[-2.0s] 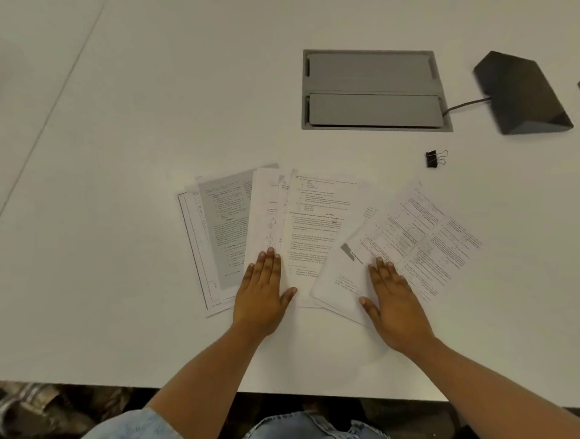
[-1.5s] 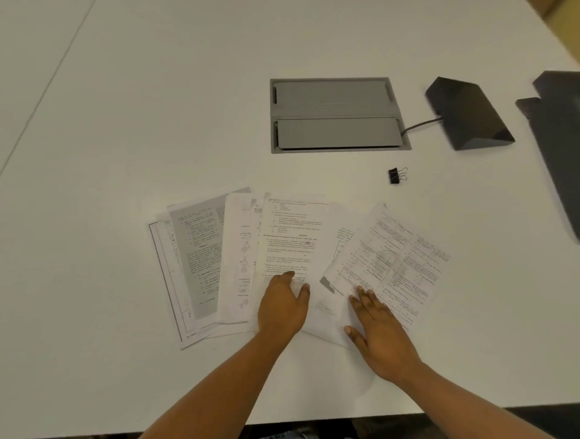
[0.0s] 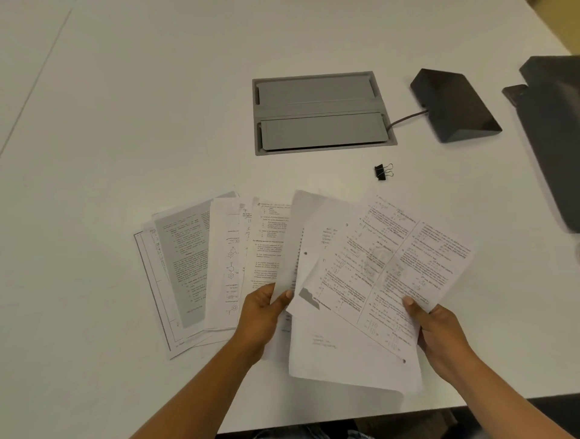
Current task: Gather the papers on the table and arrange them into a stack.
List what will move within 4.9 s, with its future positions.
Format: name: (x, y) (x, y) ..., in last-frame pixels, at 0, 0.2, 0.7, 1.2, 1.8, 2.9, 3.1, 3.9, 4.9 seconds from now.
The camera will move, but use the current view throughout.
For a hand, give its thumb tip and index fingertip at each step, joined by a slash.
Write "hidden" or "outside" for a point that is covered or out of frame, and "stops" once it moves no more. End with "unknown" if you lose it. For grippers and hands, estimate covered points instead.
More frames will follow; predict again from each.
two-column printed exam sheets: (376, 285) (362, 274) (356, 291) (358, 250) (366, 253) (391, 258) (389, 259) (383, 258) (389, 266)
printed question paper sheets: (261, 258) (261, 258) (261, 258) (261, 258) (261, 258) (276, 253) (275, 253) stops
left hand: (292, 288)/(294, 281) (295, 293)/(301, 287) (281, 270)/(291, 270) (306, 268)/(305, 252) (305, 267)/(302, 263) (283, 283)/(247, 271) (278, 280)/(239, 271) (280, 280)/(228, 271) (271, 284)/(216, 275)
right hand: (404, 300)/(398, 287) (391, 297)/(387, 282) (378, 310)/(375, 284) (367, 280)/(370, 251) (362, 291)/(364, 265) (403, 302)/(400, 291) (401, 303)/(402, 294) (400, 309)/(393, 289) (405, 323)/(402, 301)

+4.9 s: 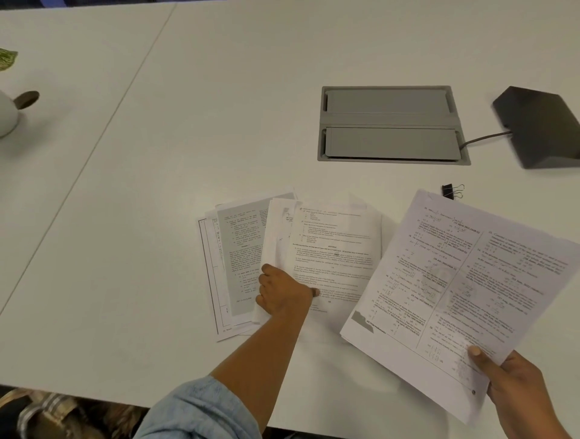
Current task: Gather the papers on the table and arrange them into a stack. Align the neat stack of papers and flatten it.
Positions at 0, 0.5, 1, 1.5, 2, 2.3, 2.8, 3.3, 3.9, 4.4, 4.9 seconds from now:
two-column printed exam sheets: (456, 294) (465, 293) (444, 278) (432, 247) hidden hidden hidden hidden hidden hidden hidden
printed question paper sheets: (331, 262) (317, 268) (300, 258) (341, 264) (352, 265) (382, 243) (384, 266) (413, 255) (384, 276) (419, 215) (387, 244)
textbook pages with eye diagrams: hidden hidden hidden hidden hidden (318, 312) (318, 312) (328, 275) (370, 324) stops
left hand: (320, 290)/(268, 271) (289, 285)/(286, 279) (254, 279)/(262, 272) (293, 280)/(292, 269) (314, 290)/(289, 244) (325, 260)/(311, 231) (315, 268)/(305, 254) (326, 331)/(313, 289) (329, 272)/(301, 238) (358, 234)/(354, 211) (342, 235)/(342, 223)
right hand: (476, 358)/(466, 334) (488, 361)/(471, 330) (460, 308)/(459, 298) (400, 305)/(387, 283) (401, 288)/(391, 269) (400, 262)/(404, 235) (404, 280)/(399, 272) (438, 286)/(435, 279) (426, 296)/(413, 271) (441, 254)/(441, 236) (415, 266)/(413, 253)

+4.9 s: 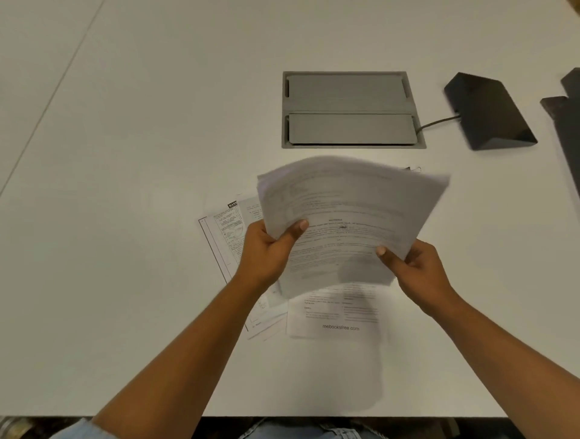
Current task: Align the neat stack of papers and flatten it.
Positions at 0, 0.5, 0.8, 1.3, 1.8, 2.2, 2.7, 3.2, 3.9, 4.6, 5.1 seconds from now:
printed question paper sheets: (344, 226) (323, 238) (255, 242) (197, 266) (229, 279) (231, 271) (235, 262) (245, 261) hidden hidden hidden
textbook pages with eye diagrams: (335, 310) (335, 310) (335, 310) (333, 264) (339, 262) (359, 268) (394, 273) (415, 249) (317, 252) (307, 249) (231, 258)
handwritten note sheets: (180, 241) (180, 241) (180, 241) (180, 241) (180, 241) (180, 241) (180, 241) (180, 241) (180, 241) (317, 256) (365, 261)
left hand: (306, 222)/(305, 209) (279, 264)/(282, 250) (219, 269)/(223, 261) (171, 294)/(173, 284) (202, 300)/(204, 294) (204, 294)/(206, 286) (208, 283)/(210, 277) (217, 279)/(218, 275) (246, 252)/(266, 250) (260, 266)/(269, 262) (187, 283)/(200, 281)
right hand: (377, 247)/(374, 234) (375, 248)/(360, 241) (364, 267)/(359, 265) (348, 299)/(390, 289) (352, 297)/(386, 288) (400, 288)/(402, 288) (440, 295)/(440, 289) (459, 278)/(455, 275) (371, 265)/(361, 256) (357, 276)/(356, 256) (382, 293)/(418, 285)

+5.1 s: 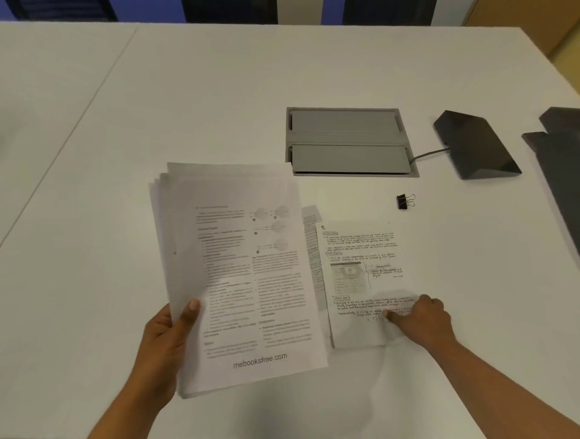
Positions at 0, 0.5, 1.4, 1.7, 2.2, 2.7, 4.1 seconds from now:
textbook pages with eye diagrams: (243, 276) (243, 279) (231, 285) (231, 287) (235, 289) (229, 288) (244, 278)
handwritten note sheets: (364, 281) (345, 276) (311, 268) (313, 264) (315, 265) (343, 279) (388, 260)
left hand: (200, 300)/(210, 299) (205, 301)/(212, 301) (189, 308)/(200, 305) (189, 311)/(201, 310) (197, 306)/(205, 309) (189, 310)/(200, 308) (203, 297)/(212, 295)
right hand: (382, 314)/(417, 307) (367, 303)/(371, 303) (328, 307)/(344, 300) (320, 308)/(351, 292) (318, 308)/(339, 299) (353, 314)/(372, 311) (423, 296)/(422, 294)

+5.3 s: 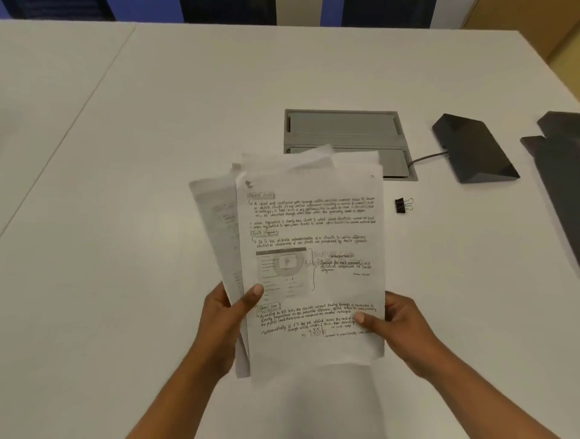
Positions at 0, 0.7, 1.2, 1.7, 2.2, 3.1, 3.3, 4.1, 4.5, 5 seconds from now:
handwritten note sheets: (310, 267) (329, 242) (326, 267) (314, 277) (265, 297) (222, 279) (226, 279) (226, 278) (236, 278) (234, 282)
Banking System printed sheets: (316, 313) (316, 313) (316, 313) (336, 288) (350, 270) (347, 286) (346, 284) (383, 263) (392, 259) (421, 286)
left hand: (267, 288)/(264, 271) (296, 260)/(290, 239) (287, 267)/(292, 250) (285, 291)/(287, 281) (237, 311)/(242, 308) (207, 312)/(210, 297) (212, 308)/(213, 297) (212, 301)/(214, 294) (220, 302)/(221, 292) (218, 304)/(222, 296)
right hand: (356, 315)/(350, 299) (348, 271)/(348, 249) (352, 272)/(354, 252) (352, 289)/(343, 288) (365, 274)/(369, 272) (378, 318)/(395, 322) (363, 322)/(402, 314) (432, 282)/(427, 279) (441, 278)/(440, 267) (486, 293)/(483, 284)

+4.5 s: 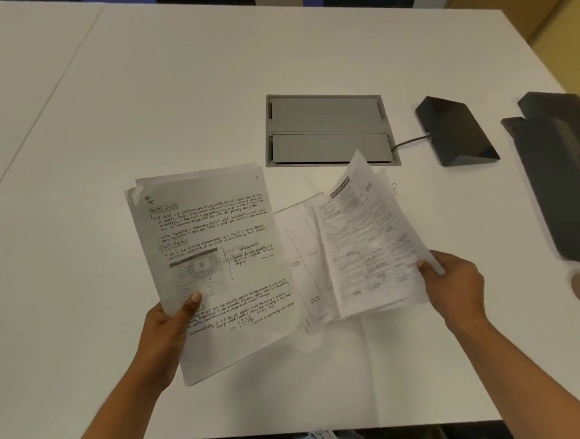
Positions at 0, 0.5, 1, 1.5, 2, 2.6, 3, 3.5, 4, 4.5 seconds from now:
handwritten note sheets: (217, 270) (215, 274) (250, 277) (261, 279) hidden hidden hidden hidden hidden hidden
Banking System printed sheets: (373, 244) (402, 270) (409, 183) (401, 229) (319, 273) (311, 246) (320, 240) (304, 241) (286, 264) (205, 284)
left hand: (202, 295)/(203, 285) (199, 298)/(204, 289) (229, 295)/(233, 288) (274, 293)/(280, 288) (269, 283)/(279, 276) (282, 267)/(279, 244) (284, 250)/(284, 225) (268, 237)/(265, 218) (251, 274)/(252, 263) (180, 308)/(182, 292)
right hand: (422, 261)/(421, 250) (465, 273)/(462, 265) (490, 236)/(475, 218) (444, 240)/(422, 224) (384, 285)/(385, 294) (358, 241)/(353, 226) (343, 239)/(349, 221) (350, 252)/(343, 248) (349, 245)/(330, 252) (330, 296)/(366, 285)

